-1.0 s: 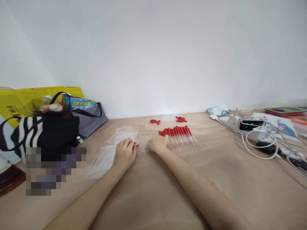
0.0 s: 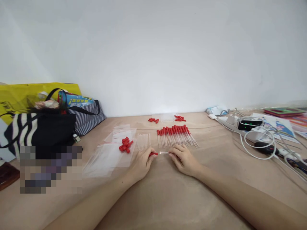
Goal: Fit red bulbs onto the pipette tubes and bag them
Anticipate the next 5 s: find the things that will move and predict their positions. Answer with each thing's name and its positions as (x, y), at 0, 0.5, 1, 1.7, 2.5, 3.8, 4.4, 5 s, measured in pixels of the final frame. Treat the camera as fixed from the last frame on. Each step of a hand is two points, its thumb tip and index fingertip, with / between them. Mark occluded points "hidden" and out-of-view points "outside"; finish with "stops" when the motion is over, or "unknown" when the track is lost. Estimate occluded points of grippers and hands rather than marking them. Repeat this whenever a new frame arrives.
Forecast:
red rubber bulb: (153, 154) (154, 154) (153, 160) (153, 162) (160, 134) (158, 132) stops
clear pipette tube: (165, 153) (163, 154) (164, 158) (163, 160) (165, 143) hidden hidden hidden
red rubber bulb: hidden hidden hidden hidden hidden hidden (136, 145) (144, 151)
clear zip bag with a pile of red bulbs: (125, 148) (125, 148) (125, 148) (125, 148) hidden (141, 147) stops
left hand: (156, 155)/(156, 156) (156, 156)/(158, 156) (158, 160)/(158, 165) (159, 162)/(159, 165) (140, 145)/(139, 138) (142, 134)/(143, 136) (142, 142)/(142, 142) (141, 153)/(144, 150)
right hand: (172, 155)/(168, 155) (170, 158)/(166, 157) (171, 157)/(167, 160) (166, 161)/(164, 163) (169, 148)/(165, 143) (157, 142)/(157, 144) (149, 141)/(152, 143) (177, 154)/(176, 156)

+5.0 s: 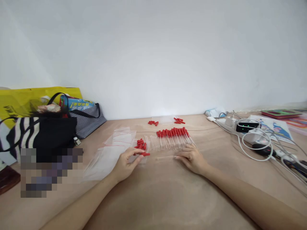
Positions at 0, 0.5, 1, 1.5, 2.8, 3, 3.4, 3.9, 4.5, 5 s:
red rubber bulb: (144, 154) (147, 165) (151, 157) (152, 158) (150, 167) (150, 167) (149, 161) (170, 133) hidden hidden
clear pipette tube: (166, 157) (169, 156) (163, 153) (162, 158) (160, 165) (160, 165) (159, 163) (173, 140) hidden hidden
left hand: (141, 155)/(144, 153) (149, 170)/(152, 163) (152, 159)/(155, 158) (153, 160)/(157, 162) (156, 166)/(154, 173) (156, 166)/(155, 173) (153, 162)/(153, 161) (144, 153)/(144, 150) stops
right hand: (176, 156)/(176, 159) (173, 162)/(175, 155) (168, 156)/(169, 157) (167, 160)/(167, 162) (163, 165)/(163, 171) (161, 164)/(162, 171) (164, 165)/(160, 165) (173, 137)/(173, 135) (159, 143)/(160, 143) (157, 143)/(160, 142)

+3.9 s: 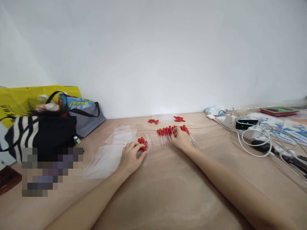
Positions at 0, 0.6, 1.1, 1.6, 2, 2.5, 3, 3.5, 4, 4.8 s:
red rubber bulb: hidden (143, 149) (142, 149) (146, 151) (153, 162) (154, 157) (156, 158) (158, 162) (157, 164) (156, 163)
clear pipette tube: hidden hidden hidden (166, 143) (170, 154) (169, 157) (166, 157) (165, 162) (165, 163) (163, 163)
left hand: (145, 151)/(145, 148) (143, 151)/(147, 148) (144, 151)/(147, 149) (148, 153)/(149, 151) (150, 164)/(154, 163) (156, 158)/(158, 159) (158, 159)/(161, 160) (159, 162)/(161, 165) (160, 165)/(161, 168) (157, 163)/(159, 163)
right hand: (174, 135)/(173, 133) (160, 141)/(160, 141) (158, 141)/(160, 140) (171, 146)/(168, 147) (175, 156)/(171, 156) (173, 158)/(169, 158) (172, 159)/(168, 160) (170, 162)/(166, 163) (168, 164)/(169, 169) (167, 166)/(165, 165)

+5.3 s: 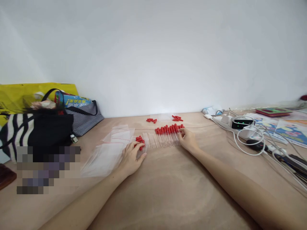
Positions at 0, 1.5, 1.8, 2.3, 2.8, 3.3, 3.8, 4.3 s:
red rubber bulb: hidden (136, 147) (145, 150) (149, 158) (152, 157) (152, 163) (152, 166) (153, 162)
clear pipette tube: hidden hidden hidden (165, 152) (163, 156) (162, 162) (162, 164) (161, 162)
left hand: (144, 153)/(145, 146) (140, 147)/(138, 148) (143, 153)/(144, 152) (151, 159)/(153, 157) (154, 159)/(157, 161) (155, 163)/(156, 168) (157, 166)/(157, 170) (156, 162)/(157, 166)
right hand: (179, 135)/(178, 132) (157, 140)/(157, 141) (161, 142)/(160, 141) (173, 155)/(168, 155) (171, 159)/(168, 160) (169, 162)/(166, 164) (168, 164)/(166, 168) (165, 163)/(163, 165)

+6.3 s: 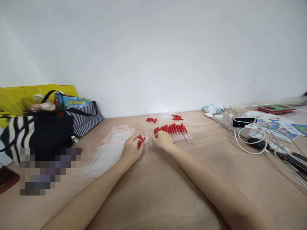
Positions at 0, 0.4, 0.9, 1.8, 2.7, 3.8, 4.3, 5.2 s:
red rubber bulb: (140, 144) (151, 161) (153, 155) (152, 158) (153, 164) (181, 122) (182, 127) hidden
clear pipette tube: hidden (174, 144) (163, 154) (162, 157) (163, 163) (186, 130) (186, 134) hidden
left hand: (142, 143)/(142, 144) (148, 163)/(151, 162) (155, 156)/(156, 158) (155, 158)/(158, 159) (158, 165)/(160, 167) (141, 150)/(144, 145) (141, 150)/(143, 147) (137, 145)/(137, 146)
right hand: (155, 137)/(156, 139) (178, 149)/(175, 148) (169, 156)/(167, 156) (168, 160)/(163, 158) (165, 164)/(166, 167) (185, 133)/(183, 130) (182, 133)/(180, 133) (153, 138)/(155, 140)

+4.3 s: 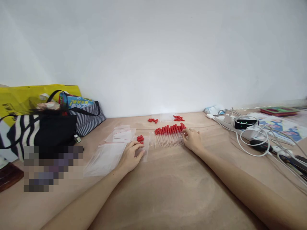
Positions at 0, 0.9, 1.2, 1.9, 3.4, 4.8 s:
red rubber bulb: hidden (136, 144) (151, 153) (155, 155) (157, 165) (179, 129)
clear pipette tube: hidden hidden (165, 141) (166, 155) (164, 164) (182, 137)
left hand: (143, 150)/(145, 147) (139, 144)/(139, 145) (148, 154)/(151, 152) (155, 156)/(157, 157) (161, 166)/(162, 170) (148, 154)/(148, 152)
right hand: (183, 133)/(182, 134) (154, 138)/(156, 140) (165, 141)/(166, 144) (171, 158)/(167, 158) (167, 164)/(167, 170) (179, 134)/(180, 134)

